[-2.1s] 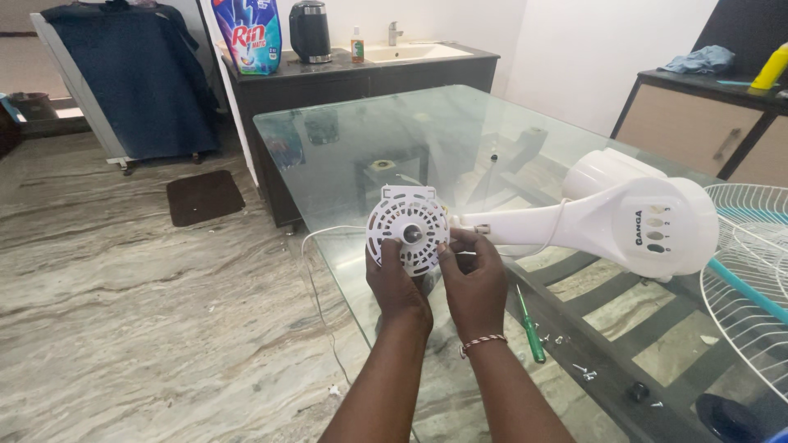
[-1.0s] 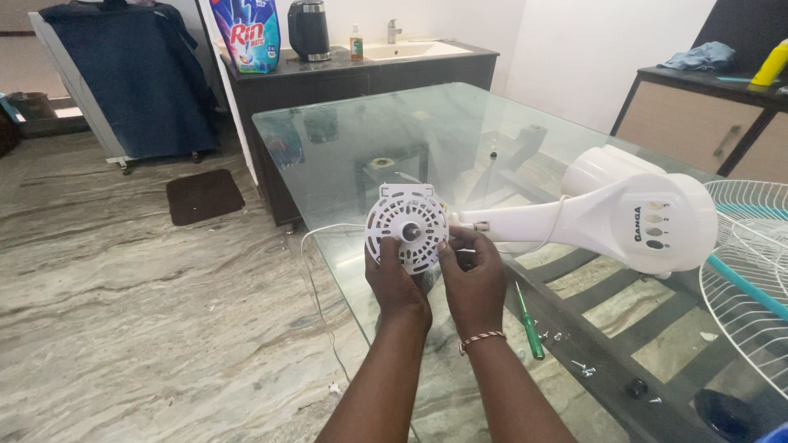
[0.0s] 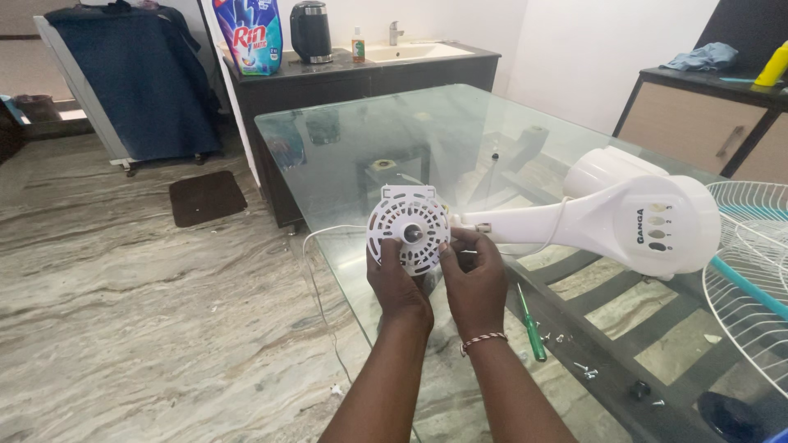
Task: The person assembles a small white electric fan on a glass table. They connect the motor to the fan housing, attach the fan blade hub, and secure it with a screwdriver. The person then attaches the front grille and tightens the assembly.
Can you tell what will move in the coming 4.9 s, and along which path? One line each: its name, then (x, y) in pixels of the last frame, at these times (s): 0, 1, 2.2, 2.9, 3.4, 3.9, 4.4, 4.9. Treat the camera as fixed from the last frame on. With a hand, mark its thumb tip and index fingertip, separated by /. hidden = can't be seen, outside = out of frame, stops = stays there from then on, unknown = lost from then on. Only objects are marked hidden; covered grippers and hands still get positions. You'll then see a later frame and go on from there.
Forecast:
small silver screw: hidden hidden hidden hidden hidden (451, 218) (418, 212) (411, 213)
right hand: (441, 247)/(450, 236) (442, 246)/(451, 236) (467, 254)/(469, 242) (573, 343)/(572, 334) (562, 337)/(569, 331) (456, 232)/(455, 224) (424, 218)/(423, 216) (416, 220)/(418, 214)

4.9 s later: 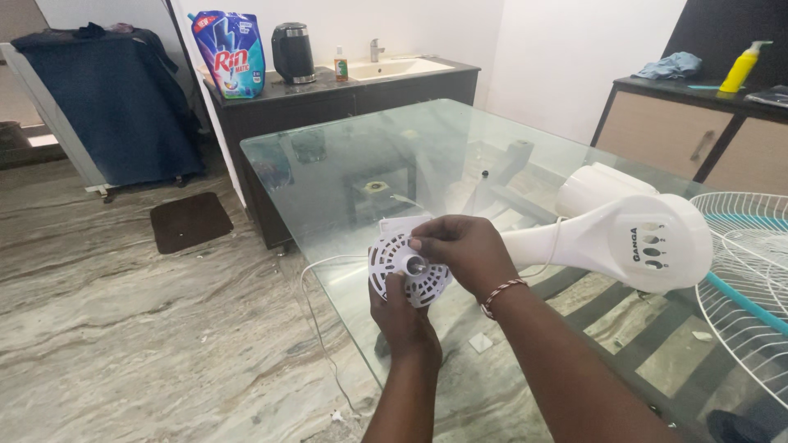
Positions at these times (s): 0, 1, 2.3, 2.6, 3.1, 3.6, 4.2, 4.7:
right hand: (415, 245)/(416, 237) (413, 241)/(424, 231) (417, 242)/(420, 241) (415, 244)/(421, 241) (413, 242)/(420, 242) (413, 242)/(420, 240) (441, 234)/(443, 237) (525, 341)/(540, 333)

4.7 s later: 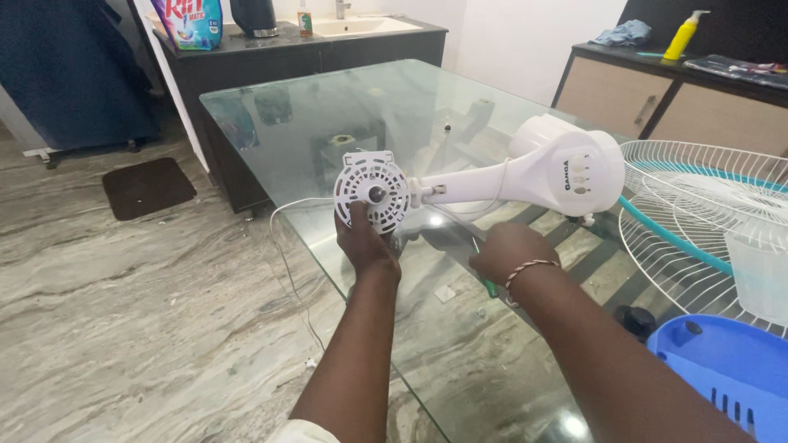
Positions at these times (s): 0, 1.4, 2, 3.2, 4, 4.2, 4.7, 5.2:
green-handled screwdriver: (486, 278) (407, 166) (405, 166) (400, 166) (404, 165) (405, 165) (404, 171) (393, 173)
right hand: (478, 261)/(492, 255) (406, 163)/(411, 161) (402, 164)/(409, 163) (393, 165)/(400, 166) (389, 167)/(401, 177) (394, 167)/(402, 166) (398, 171)/(404, 170) (393, 177)/(400, 178)

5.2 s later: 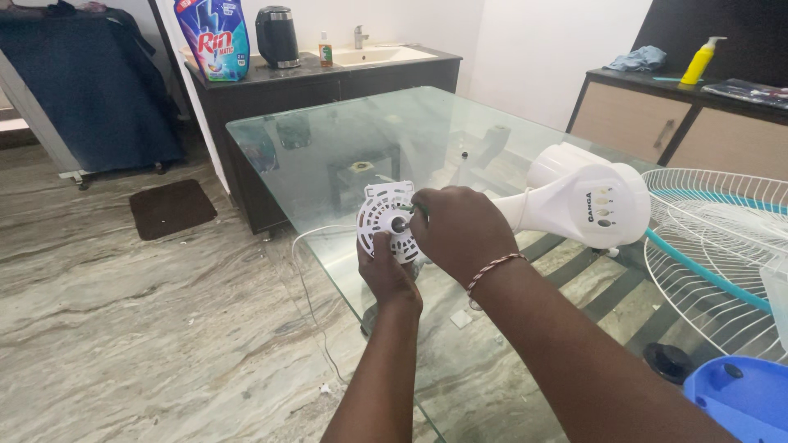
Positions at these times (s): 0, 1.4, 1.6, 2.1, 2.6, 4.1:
right hand: (417, 213)/(422, 213) (413, 205)/(425, 217) (412, 208)/(425, 215) (417, 210)/(435, 211) (415, 217)/(424, 207) (400, 204)/(422, 215)

